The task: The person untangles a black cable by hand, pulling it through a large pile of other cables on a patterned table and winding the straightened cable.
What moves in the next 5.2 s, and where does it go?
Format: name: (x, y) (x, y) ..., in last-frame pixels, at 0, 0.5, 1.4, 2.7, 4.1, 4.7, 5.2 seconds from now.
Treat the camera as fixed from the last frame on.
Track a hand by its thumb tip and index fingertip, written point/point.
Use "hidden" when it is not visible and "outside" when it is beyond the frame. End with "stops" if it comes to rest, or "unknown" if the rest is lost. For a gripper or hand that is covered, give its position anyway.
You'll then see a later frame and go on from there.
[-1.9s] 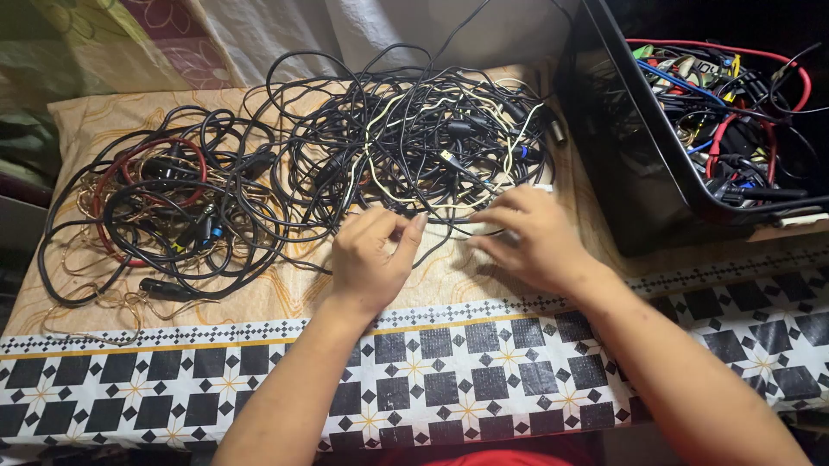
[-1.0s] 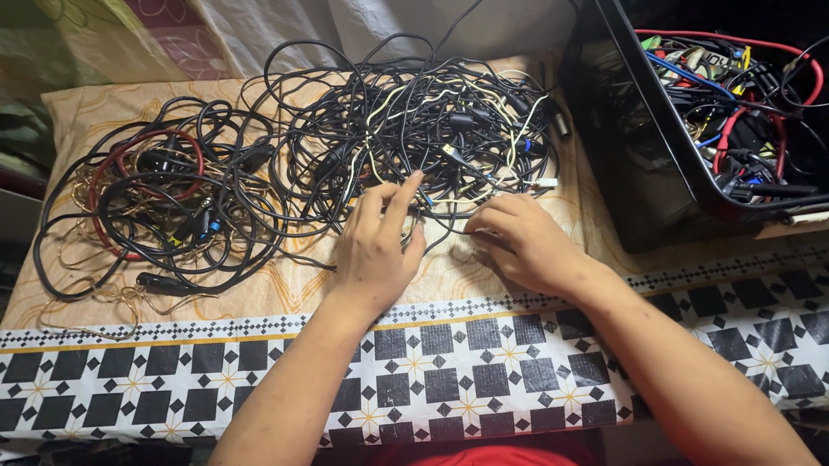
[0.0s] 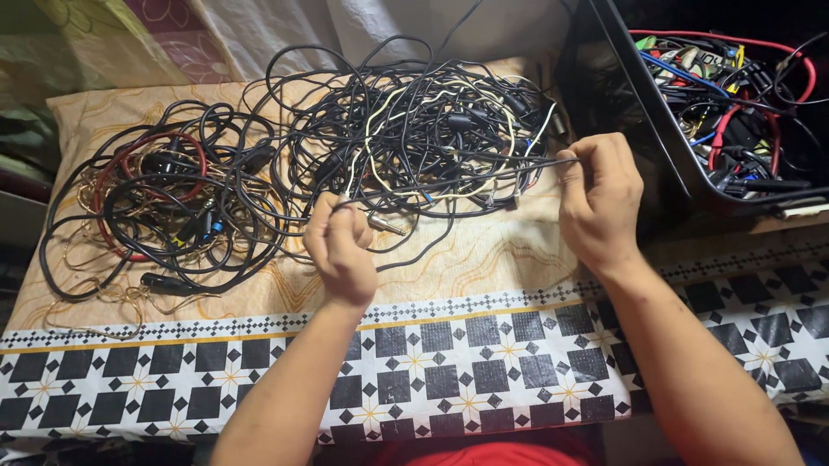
thin black cable with gray plug: (466, 181) (456, 187) (423, 275) (414, 258) (465, 304) (462, 338) (466, 269)
left hand: (342, 207)/(348, 228) (369, 195)/(383, 213) (451, 259)/(450, 248) (417, 223)/(436, 220) (440, 308)/(455, 317) (460, 260)/(460, 264) (453, 280)/(463, 284)
right hand: (566, 151)/(570, 159) (564, 166)/(567, 161) (457, 318)/(423, 300) (601, 173)/(576, 161) (485, 203)/(481, 192) (471, 337)/(451, 344) (485, 257)/(479, 234)

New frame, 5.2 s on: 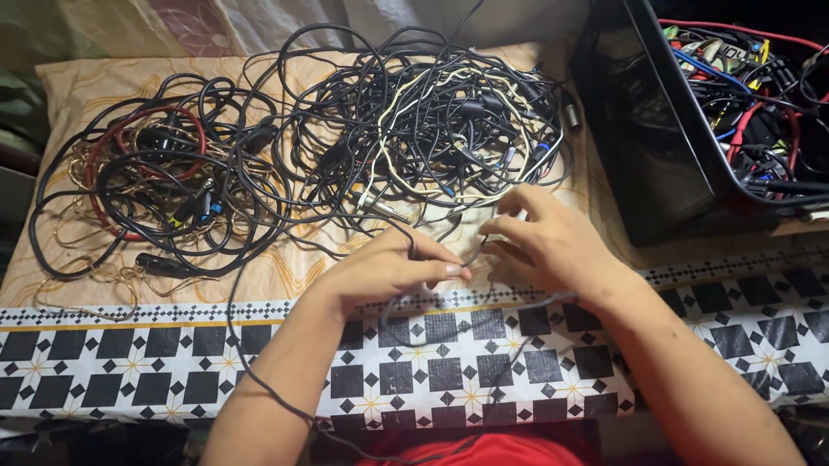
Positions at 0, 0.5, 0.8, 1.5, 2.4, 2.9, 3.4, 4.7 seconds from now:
thin black cable with gray plug: (469, 261) (443, 233) (453, 225) (481, 277) (549, 261) (481, 259) (480, 272) (477, 284)
left hand: (456, 273)/(465, 276) (390, 184)/(403, 205) (382, 183)/(382, 193) (427, 222)/(429, 223) (340, 168)/(347, 151) (462, 251)/(466, 241) (464, 261)/(474, 239) (360, 175)/(370, 167)
right hand: (489, 250)/(483, 226) (558, 171)/(561, 162) (573, 171)/(560, 145) (524, 214)/(508, 196) (542, 217)/(545, 203) (497, 260)/(495, 250) (485, 260)/(486, 252) (538, 198)/(543, 172)

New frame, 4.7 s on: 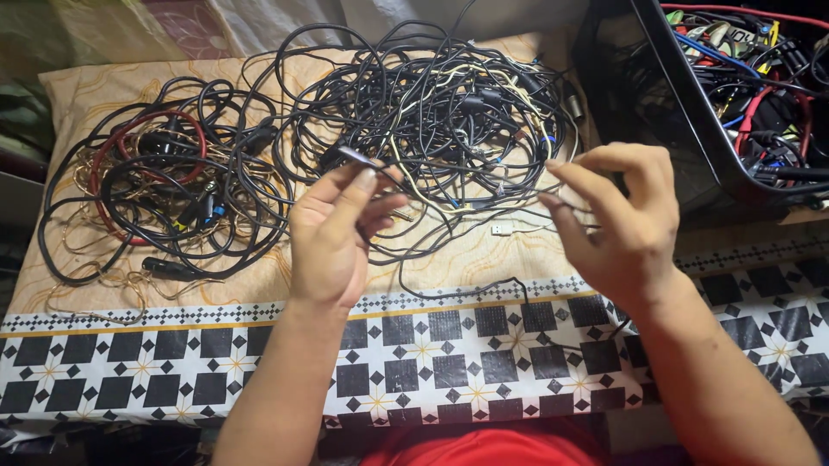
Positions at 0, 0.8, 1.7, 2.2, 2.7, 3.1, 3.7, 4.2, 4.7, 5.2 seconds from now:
thin black cable with gray plug: (486, 287) (448, 301) (485, 283) (500, 281) (513, 284) (514, 285) (511, 270) (511, 273) (485, 255) (490, 251)
left hand: (365, 177)/(376, 168) (317, 167)/(321, 159) (443, 220)/(455, 208) (472, 250)/(488, 230) (465, 245)/(486, 230) (470, 245)/(490, 241) (467, 247)/(485, 230) (474, 245)/(490, 237) (463, 242)/(476, 225) (456, 235)/(472, 214)
right hand: (549, 198)/(553, 172) (517, 310)/(494, 277) (509, 229)/(500, 207) (517, 237)/(492, 225) (528, 225)/(522, 213) (506, 240)/(495, 230) (525, 238)/(502, 223) (508, 241)/(490, 234) (492, 255)/(484, 221) (511, 232)/(512, 205)

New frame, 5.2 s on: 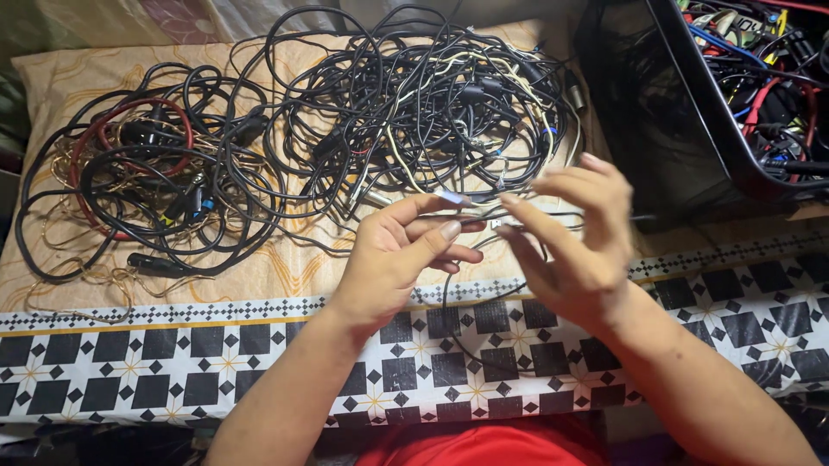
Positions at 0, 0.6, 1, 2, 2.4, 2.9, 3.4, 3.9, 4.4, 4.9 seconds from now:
thin black cable with gray plug: (484, 242) (499, 237) (497, 238) (473, 254) (476, 251) (474, 255) (502, 264) (501, 265) (475, 256) (474, 257)
left hand: (450, 227)/(466, 205) (436, 214)/(450, 198) (438, 211)/(446, 194) (446, 217)/(464, 217) (450, 231)/(462, 210) (453, 233)/(461, 219) (467, 245)/(481, 232) (475, 247)/(485, 237) (461, 242)/(469, 234) (462, 235)/(472, 229)
right hand: (507, 222)/(507, 195) (562, 186)/(576, 188) (526, 205)/(533, 175) (505, 264)/(468, 227) (507, 265)/(470, 219) (497, 261)/(480, 208) (502, 227)/(510, 213) (494, 233)/(502, 218) (482, 250)/(482, 205) (495, 235)/(480, 204)

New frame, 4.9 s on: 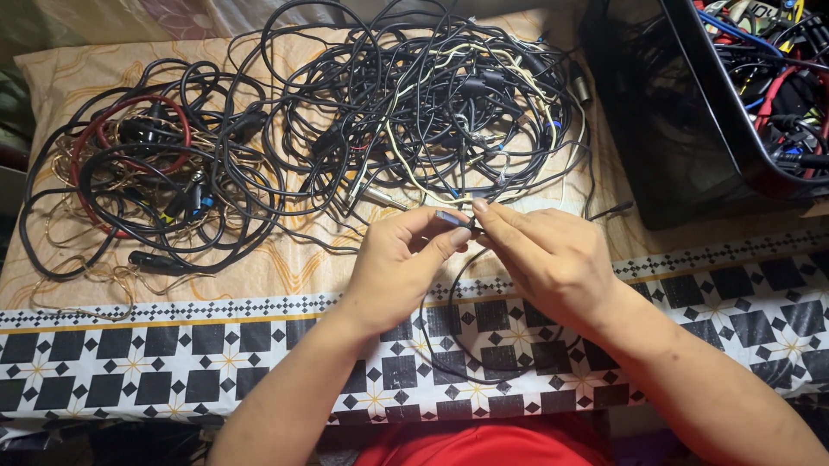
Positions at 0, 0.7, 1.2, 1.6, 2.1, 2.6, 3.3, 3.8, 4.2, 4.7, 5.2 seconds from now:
thin black cable with gray plug: (474, 256) (480, 255) (482, 263) (498, 254) (527, 251) (524, 244) (487, 217) (460, 217) (447, 242) (436, 282) (469, 275)
left hand: (462, 234)/(473, 227) (462, 229)/(466, 226) (459, 224)/(464, 227) (458, 229)/(459, 232) (436, 214)/(441, 217) (404, 194)/(407, 199) (322, 161)/(324, 167) (311, 156)/(314, 163) (372, 172)/(375, 179) (395, 178)/(402, 182) (384, 168)/(389, 174)
right hand: (496, 234)/(479, 203) (495, 240)/(490, 215) (480, 265)/(477, 246) (510, 232)/(485, 234) (610, 175)/(579, 174) (636, 171)/(604, 151) (608, 157)/(603, 122) (577, 179)/(565, 130) (423, 309)/(426, 274) (444, 291)/(453, 280) (503, 396)/(458, 403)

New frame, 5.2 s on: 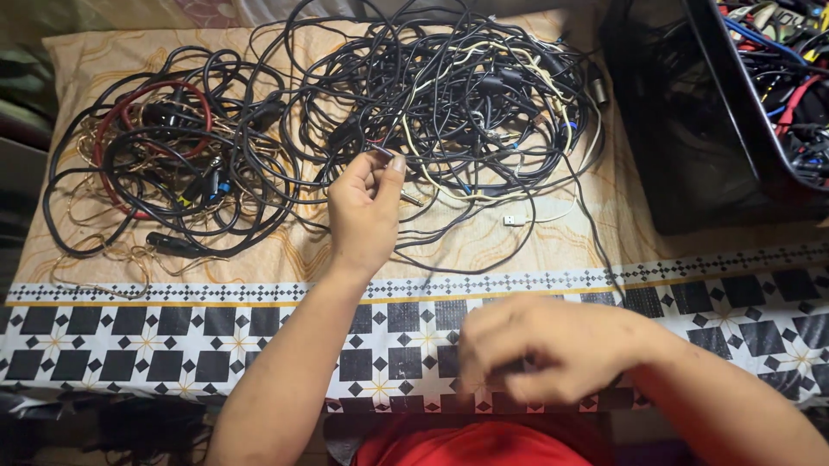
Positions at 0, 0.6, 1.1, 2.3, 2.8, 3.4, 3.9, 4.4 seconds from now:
thin black cable with gray plug: (482, 271) (480, 254) (486, 197) (549, 250) (503, 331) (559, 262) (498, 328) (505, 292)
left hand: (401, 161)/(406, 168) (395, 158)/(403, 158) (442, 193)/(453, 198) (461, 216)/(473, 198) (453, 214)/(467, 202) (456, 216)/(470, 205) (453, 212)/(467, 205) (451, 208)/(463, 200)
right hand: (512, 391)/(467, 395) (508, 256)/(495, 240) (523, 203)/(509, 190) (537, 217)/(518, 208) (517, 224)/(508, 214) (521, 223)/(506, 210) (511, 226)/(514, 196) (511, 224)/(510, 206)

